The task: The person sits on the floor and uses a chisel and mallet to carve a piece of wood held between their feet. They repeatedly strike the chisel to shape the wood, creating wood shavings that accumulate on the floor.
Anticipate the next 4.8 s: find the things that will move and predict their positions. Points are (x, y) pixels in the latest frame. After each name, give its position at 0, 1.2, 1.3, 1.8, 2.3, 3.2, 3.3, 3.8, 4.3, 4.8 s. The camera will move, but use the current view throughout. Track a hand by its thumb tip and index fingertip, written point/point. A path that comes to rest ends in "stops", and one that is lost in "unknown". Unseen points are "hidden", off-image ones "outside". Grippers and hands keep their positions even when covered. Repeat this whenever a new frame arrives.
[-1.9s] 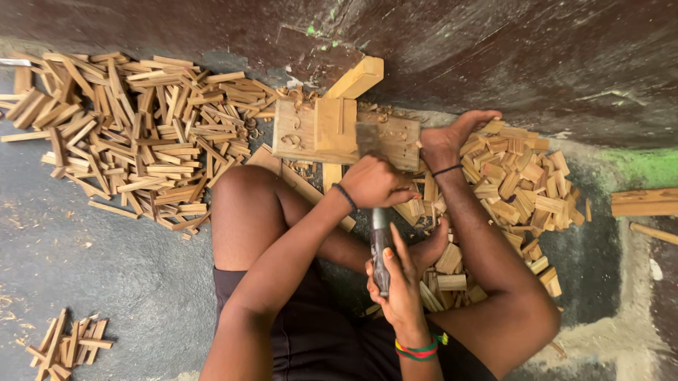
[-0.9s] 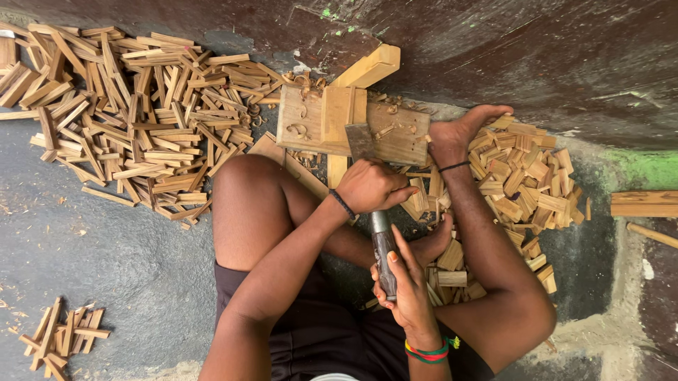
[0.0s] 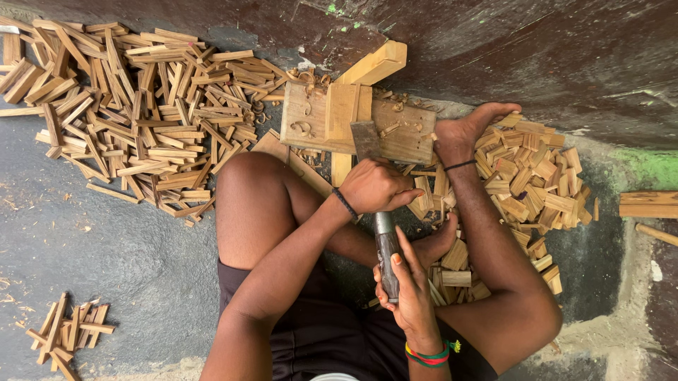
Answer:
wide chisel with teal blade and dark handle: (381, 214) (381, 213) (380, 213) (368, 212) (370, 209) (366, 202) (364, 198) (365, 176) (365, 166) (401, 193)
left hand: (418, 194)/(405, 192) (416, 193)/(401, 191) (413, 192)/(397, 191) (406, 195)/(383, 189) (405, 190)/(386, 187) (402, 184)/(380, 181) (403, 181)/(379, 177) (402, 159)/(378, 152) (399, 152)/(384, 146) (352, 134)/(349, 103)
right hand: (397, 254)/(396, 227) (397, 253)/(395, 228) (397, 253)/(394, 227) (371, 256)/(379, 229) (375, 252)/(381, 225) (363, 246)/(375, 218) (364, 243)/(375, 216) (362, 215)/(374, 189) (371, 208)/(374, 184) (399, 233)/(406, 214)

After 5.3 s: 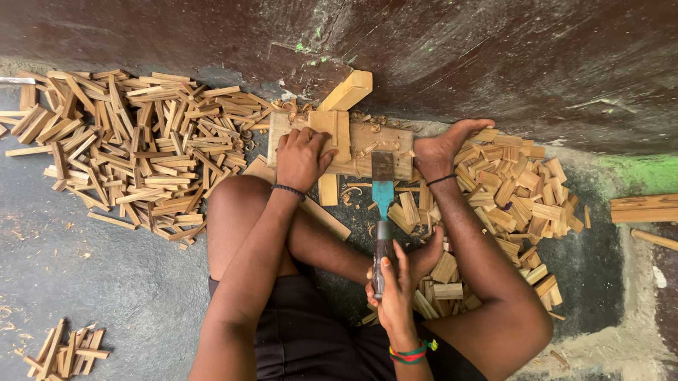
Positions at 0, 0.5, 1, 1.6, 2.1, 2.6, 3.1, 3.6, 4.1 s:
wide chisel with teal blade and dark handle: (383, 219) (371, 221) (364, 222) (356, 220) (354, 192) (351, 189) (370, 213) (368, 222) (361, 228)
left hand: (334, 152)/(326, 136) (387, 198)/(376, 175) (394, 204)/(376, 199) (385, 201)/(367, 195) (383, 180)/(360, 176) (384, 167)/(368, 163) (405, 200)/(390, 195) (401, 204)/(387, 203) (396, 207)/(382, 206)
right hand: (386, 260)/(394, 240) (384, 266)/(385, 242) (381, 265)/(379, 242) (366, 264)/(367, 241) (358, 239)/(362, 215) (354, 228)/(357, 208) (379, 257)/(381, 233) (383, 264)/(382, 241) (369, 270)/(369, 250)

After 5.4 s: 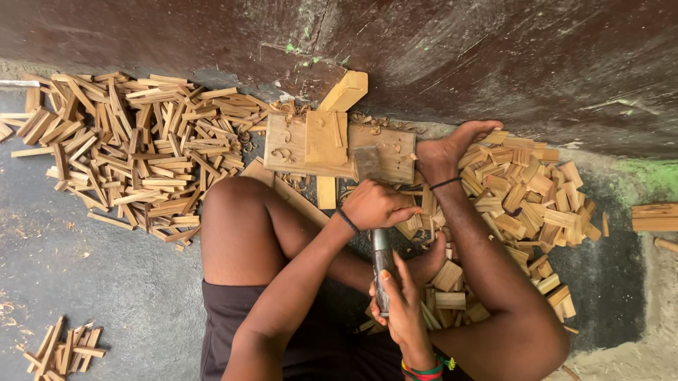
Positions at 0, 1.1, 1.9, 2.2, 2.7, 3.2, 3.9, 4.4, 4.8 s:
wide chisel with teal blade and dark handle: (378, 229) (367, 228) (363, 228) (361, 229) (356, 220) (354, 215) (359, 196) (371, 217) (356, 219)
left hand: (418, 214)/(402, 210) (405, 208)/(385, 208) (398, 199)/(379, 198) (394, 197)/(376, 197) (393, 193)/(371, 192) (390, 188)/(372, 187) (397, 167)/(379, 166) (408, 201)/(389, 198) (389, 200)/(372, 198)
right hand: (384, 273)/(386, 250) (379, 271)/(378, 250) (377, 269)/(371, 250) (369, 271)/(367, 253) (357, 266)/(358, 246) (352, 259)/(355, 239) (352, 234)/(350, 229) (380, 259)/(370, 251) (361, 259)/(356, 250)

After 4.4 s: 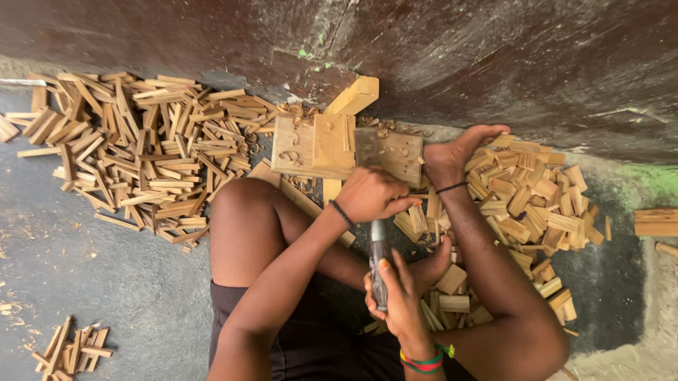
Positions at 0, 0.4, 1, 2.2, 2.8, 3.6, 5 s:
wide chisel with teal blade and dark handle: (377, 219) (362, 221) (357, 208) (400, 233) (395, 235) (371, 233) (369, 226)
left hand: (415, 204)/(395, 200) (395, 203)/(377, 200) (391, 193)/(374, 190) (352, 157)/(346, 131) (349, 152)/(336, 134) (406, 225)/(398, 207) (400, 208)/(389, 202)
right hand: (385, 262)/(375, 253) (366, 261)/(361, 252) (356, 250)/(352, 248) (391, 275)/(390, 270) (388, 282)/(390, 265) (382, 277)/(372, 268) (379, 266)/(375, 259)

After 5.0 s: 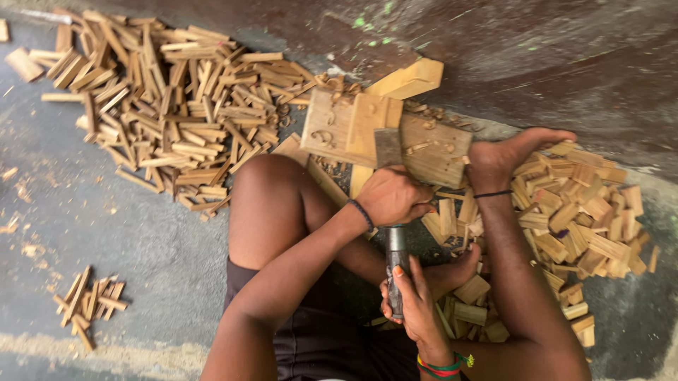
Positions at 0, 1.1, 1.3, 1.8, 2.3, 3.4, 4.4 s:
wide chisel with teal blade and dark handle: (393, 224) (386, 191) (455, 212) (454, 245) (443, 237) (410, 214) (430, 252)
thin wooden strip: (385, 114) (385, 114) (385, 114) (372, 113) (387, 111) (55, 369) hidden
left hand: (431, 210)/(419, 202) (422, 180)/(410, 169) (403, 167)/(389, 152) (378, 136)/(367, 133) (396, 135)/(372, 121) (80, 366)/(74, 377) (353, 187)/(339, 134)
right hand: (398, 267)/(393, 258) (384, 232)/(376, 230) (441, 256)/(432, 254) (435, 286)/(430, 284) (423, 276)/(420, 273) (410, 242)/(402, 238) (411, 289)/(412, 284)

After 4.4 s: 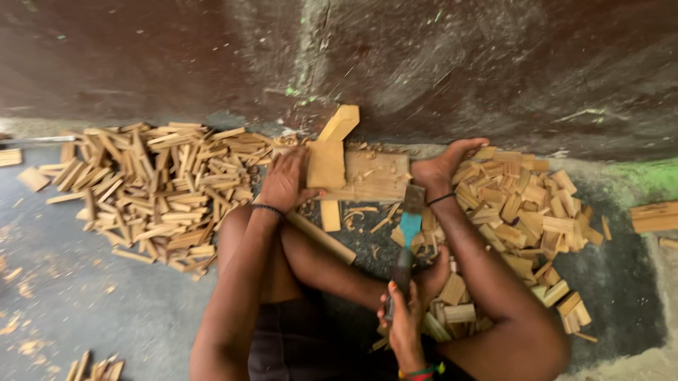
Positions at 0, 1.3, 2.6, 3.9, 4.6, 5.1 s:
wide chisel with teal blade and dark handle: (407, 248) (391, 236) (389, 242) stops
thin wooden strip: hidden hidden (209, 118) (226, 150) (346, 153) (345, 149)
left hand: (324, 190)/(306, 145) (230, 138)/(223, 125) (218, 133)/(211, 131) (236, 151)/(229, 150) (348, 158)/(338, 162) (353, 160)/(325, 158)
right hand: (394, 285)/(396, 283) (379, 270)/(372, 262) (372, 273)/(371, 266) stops

